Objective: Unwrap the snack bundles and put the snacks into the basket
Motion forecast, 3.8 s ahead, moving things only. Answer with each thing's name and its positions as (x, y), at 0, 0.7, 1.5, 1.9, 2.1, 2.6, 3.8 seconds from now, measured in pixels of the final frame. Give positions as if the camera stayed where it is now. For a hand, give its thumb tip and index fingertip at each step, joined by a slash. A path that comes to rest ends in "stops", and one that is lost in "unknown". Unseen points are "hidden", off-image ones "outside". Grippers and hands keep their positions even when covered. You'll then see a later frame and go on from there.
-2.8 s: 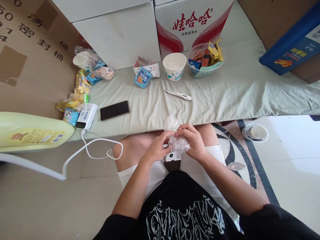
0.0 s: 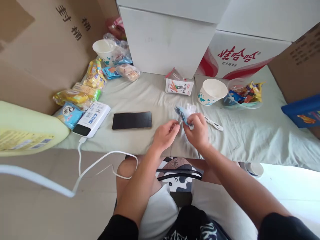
blue snack pack in clear wrap: (185, 116) (178, 125) stops
white utility knife: (212, 123) (206, 120) (197, 132) (197, 129) (198, 128) (196, 129) (213, 132)
left hand: (178, 125)/(179, 128) (178, 126)/(175, 117) (179, 132)/(173, 111) (181, 132)/(173, 112) (180, 131)/(173, 112) (180, 131)/(174, 111) (163, 116)/(164, 119)
right hand: (185, 123)/(187, 125) (210, 130)/(210, 125) (204, 137)/(200, 133) (206, 133)/(203, 131) (205, 133)/(202, 129) (207, 137)/(197, 133) (189, 134)/(188, 122)

